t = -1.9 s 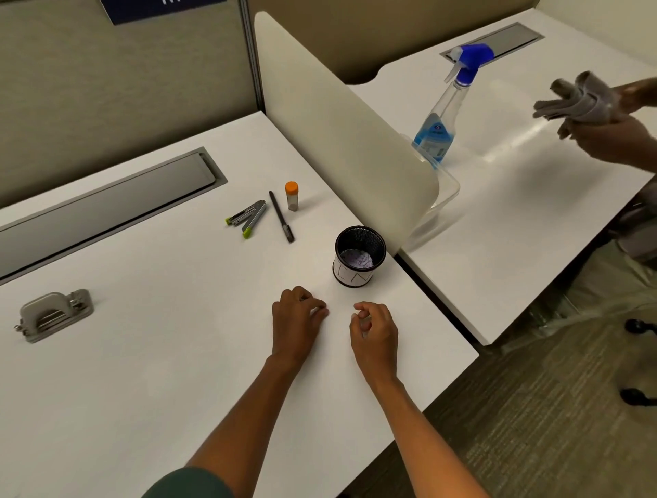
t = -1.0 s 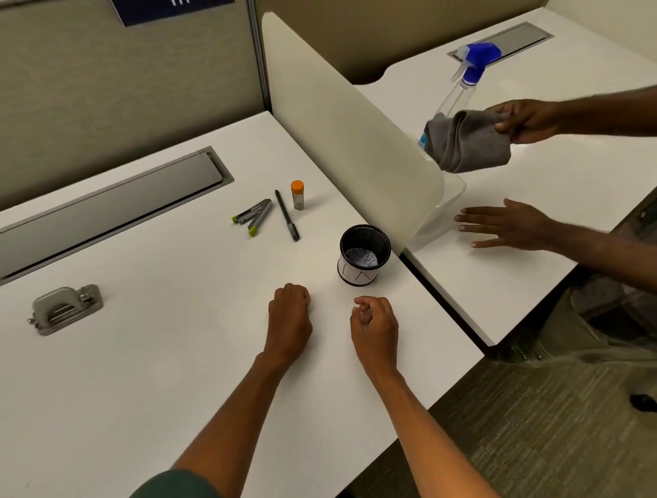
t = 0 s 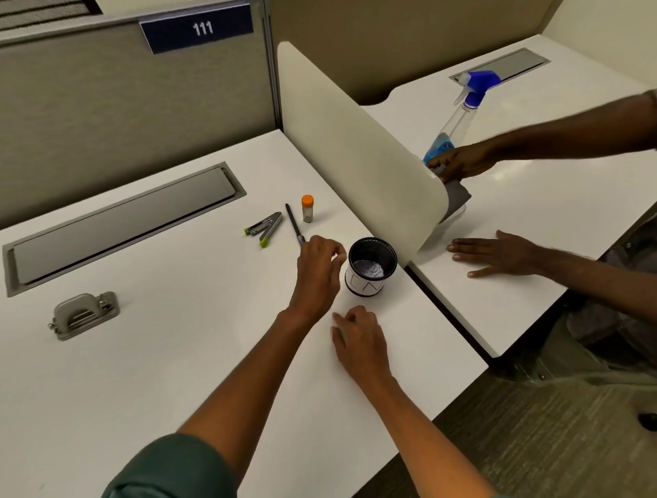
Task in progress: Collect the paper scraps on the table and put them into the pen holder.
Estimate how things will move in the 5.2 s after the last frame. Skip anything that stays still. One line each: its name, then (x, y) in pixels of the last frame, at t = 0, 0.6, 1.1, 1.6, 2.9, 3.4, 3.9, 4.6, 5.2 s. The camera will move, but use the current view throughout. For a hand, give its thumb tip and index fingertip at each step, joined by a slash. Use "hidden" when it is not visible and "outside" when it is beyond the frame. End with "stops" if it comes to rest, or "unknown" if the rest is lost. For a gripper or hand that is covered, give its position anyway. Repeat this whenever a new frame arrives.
left hand: (338, 254)/(341, 257) (368, 247)/(371, 241) (290, 260)/(289, 249) (258, 299)/(258, 289) (332, 314)/(330, 306) (334, 313)/(338, 315) (320, 329)/(332, 321) (297, 323)/(307, 322) (332, 259)/(343, 263)
right hand: (337, 327)/(338, 314) (343, 333)/(344, 312) (342, 336)/(343, 323) (355, 318)/(350, 304) (396, 257)/(396, 253) (409, 279)/(410, 274) (390, 305)/(389, 300) (348, 325)/(346, 318) (387, 305)/(384, 298)

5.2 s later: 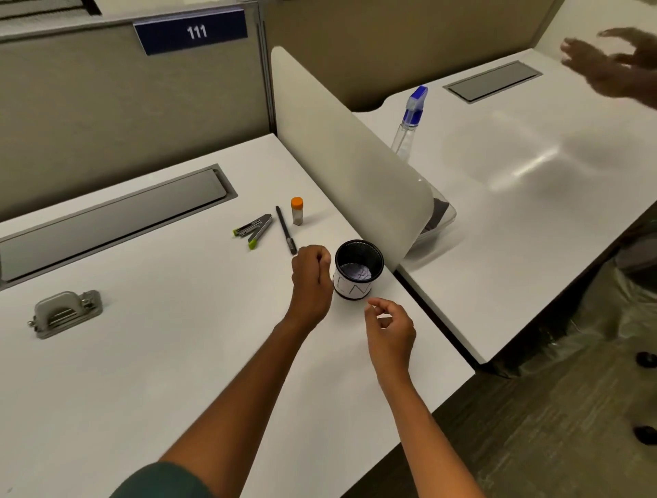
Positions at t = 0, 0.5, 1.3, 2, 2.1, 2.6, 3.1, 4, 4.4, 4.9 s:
tiny paper scrap: (9, 487) (9, 487) (9, 487) (9, 487) (9, 487) (9, 487) (4, 491) (29, 422) (169, 313) (277, 281)
left hand: (318, 260)/(328, 264) (358, 257)/(352, 252) (255, 297)/(234, 269) outside outside outside outside outside (82, 364)/(57, 333) (205, 296)/(187, 264)
right hand: (373, 307)/(370, 300) (402, 300)/(400, 293) (293, 297)/(300, 283) (199, 371)/(211, 341) (175, 387)/(187, 355) (16, 494)/(18, 483) outside/(12, 482) (30, 420)/(29, 426) (173, 307)/(172, 311) (337, 249)/(334, 255)

